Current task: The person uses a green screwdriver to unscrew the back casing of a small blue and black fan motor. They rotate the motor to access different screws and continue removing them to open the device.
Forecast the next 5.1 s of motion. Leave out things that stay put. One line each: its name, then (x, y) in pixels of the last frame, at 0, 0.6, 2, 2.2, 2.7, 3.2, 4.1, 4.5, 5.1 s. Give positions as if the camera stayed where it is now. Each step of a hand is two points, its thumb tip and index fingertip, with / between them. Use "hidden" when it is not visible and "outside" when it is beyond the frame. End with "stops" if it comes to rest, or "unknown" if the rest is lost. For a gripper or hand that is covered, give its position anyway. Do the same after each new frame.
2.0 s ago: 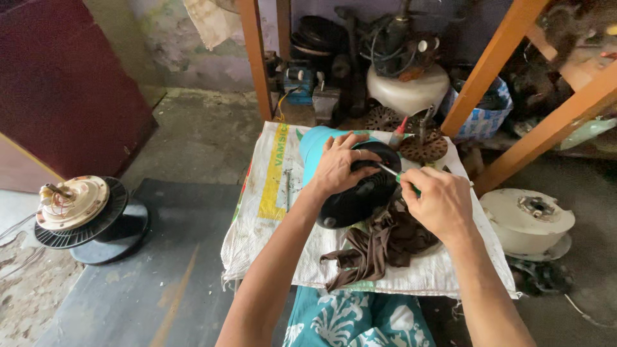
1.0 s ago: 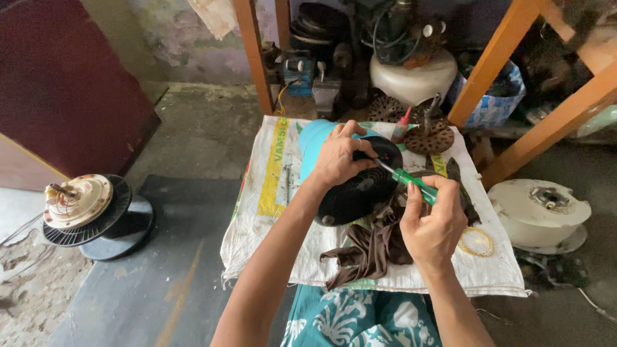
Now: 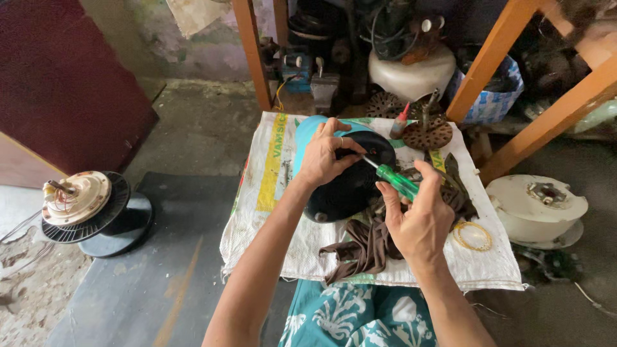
right hand: (386, 185)/(413, 170) (385, 186)/(404, 167) (390, 182)/(409, 170) (385, 186)/(392, 178) (394, 180)/(407, 173) (397, 179)/(411, 174) (391, 187)/(402, 175) (399, 196)/(411, 192) (395, 183)/(409, 180)

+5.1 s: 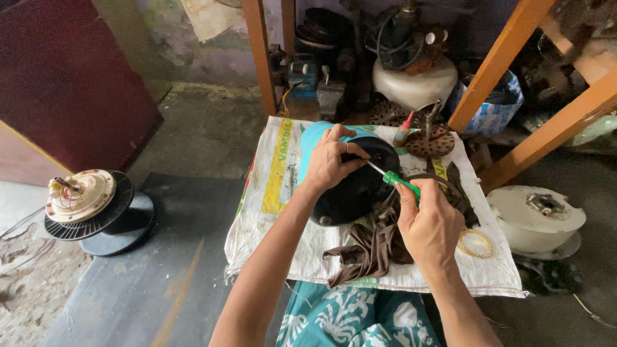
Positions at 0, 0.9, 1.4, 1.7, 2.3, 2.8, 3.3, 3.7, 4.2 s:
left hand: (363, 166)/(365, 156) (362, 165)/(365, 156) (361, 167)/(365, 156) (362, 166)/(366, 155) (361, 166)/(366, 155) (359, 178)/(369, 135) (368, 180)/(373, 132) stops
right hand: (399, 187)/(413, 185) (395, 194)/(401, 177) (400, 197)/(406, 188) (393, 196)/(413, 176) (393, 189)/(414, 171) (397, 190)/(404, 183) (415, 188)/(422, 180) (411, 181)/(428, 178) (406, 185)/(424, 177)

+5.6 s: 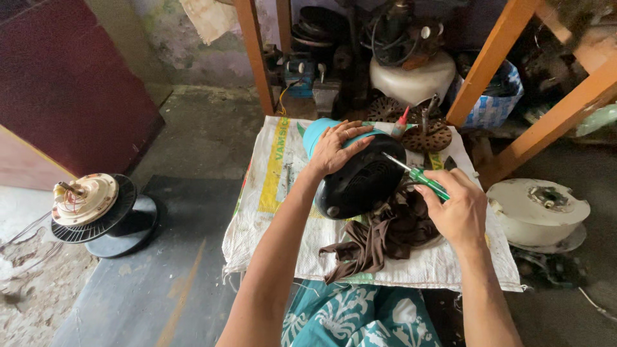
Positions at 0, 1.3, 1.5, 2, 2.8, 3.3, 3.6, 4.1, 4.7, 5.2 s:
green-handled screwdriver: (416, 175) (385, 199) (383, 198) (384, 193) (387, 194) (385, 199) (381, 198) (389, 193) (397, 185) (403, 179)
left hand: (368, 143)/(369, 128) (380, 141)/(377, 127) (382, 140)/(379, 127) (383, 139)/(380, 127) (386, 138)/(381, 127) (385, 138)/(377, 126) (372, 141)/(349, 135) (365, 189)/(360, 132) (372, 180)/(366, 126) (374, 178)/(368, 124)
right hand: (420, 186)/(426, 174) (389, 206)/(396, 198) (386, 204)/(393, 196) (388, 196)/(394, 196) (394, 206)/(394, 196) (387, 205)/(393, 205) (385, 199)/(393, 200) (391, 196)/(398, 195) (401, 194)/(408, 187) (405, 180)/(419, 169)

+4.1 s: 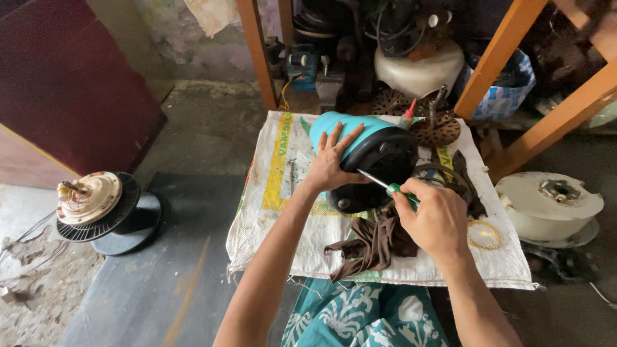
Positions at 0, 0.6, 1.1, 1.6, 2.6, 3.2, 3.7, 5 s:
green-handled screwdriver: (392, 190) (400, 181) (407, 176) (408, 171) (407, 173) (404, 173) (408, 174) (402, 179)
left hand: (367, 185)/(361, 126) (374, 176)/(368, 120) (377, 173)/(370, 118) (379, 171)/(371, 117) (376, 172)/(369, 118) (377, 171)/(370, 118) (373, 167)/(370, 152) (373, 170)/(374, 158)
right hand: (395, 193)/(402, 193) (405, 191)/(412, 184) (410, 177)/(424, 165) (417, 168)/(442, 170) (416, 176)/(431, 172) (413, 186)/(415, 174) (414, 178)/(420, 169) (406, 186)/(412, 177)

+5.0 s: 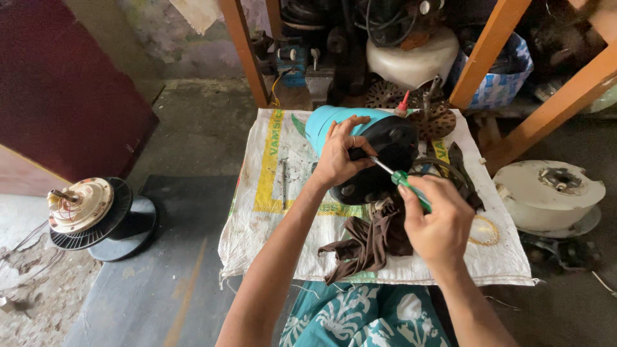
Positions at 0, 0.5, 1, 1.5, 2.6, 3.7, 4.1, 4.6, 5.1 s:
left hand: (371, 168)/(372, 155) (372, 169)/(374, 155) (373, 165)/(375, 154) (374, 166)/(375, 154) (375, 166)/(372, 155) (372, 166)/(361, 114) (374, 163)/(359, 114) (374, 163)/(359, 112) (367, 169)/(364, 126)
right hand: (405, 186)/(412, 177) (420, 178)/(426, 171) (409, 183)/(416, 173) (406, 179)/(414, 169) (410, 184)/(426, 177) (415, 183)/(421, 175) (406, 179)/(441, 154) (412, 187)/(412, 176) (400, 194)/(405, 181)

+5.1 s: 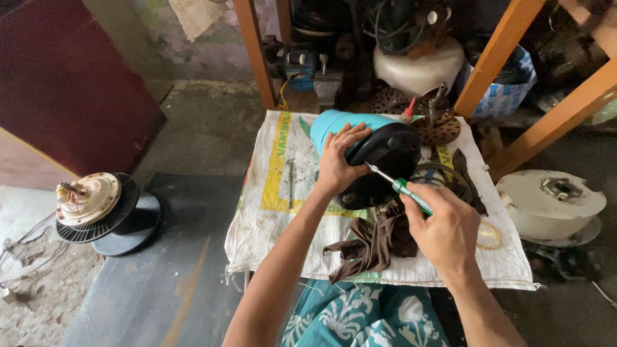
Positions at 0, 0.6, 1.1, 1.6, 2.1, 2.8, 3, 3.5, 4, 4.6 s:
right hand: (405, 195)/(409, 183) (411, 190)/(414, 182) (405, 200)/(410, 189) (402, 191)/(408, 183) (401, 200)/(406, 194) (412, 194)/(416, 185) (395, 199)/(401, 193) (410, 190)/(412, 182) (401, 206)/(405, 198) (397, 200)/(404, 195)

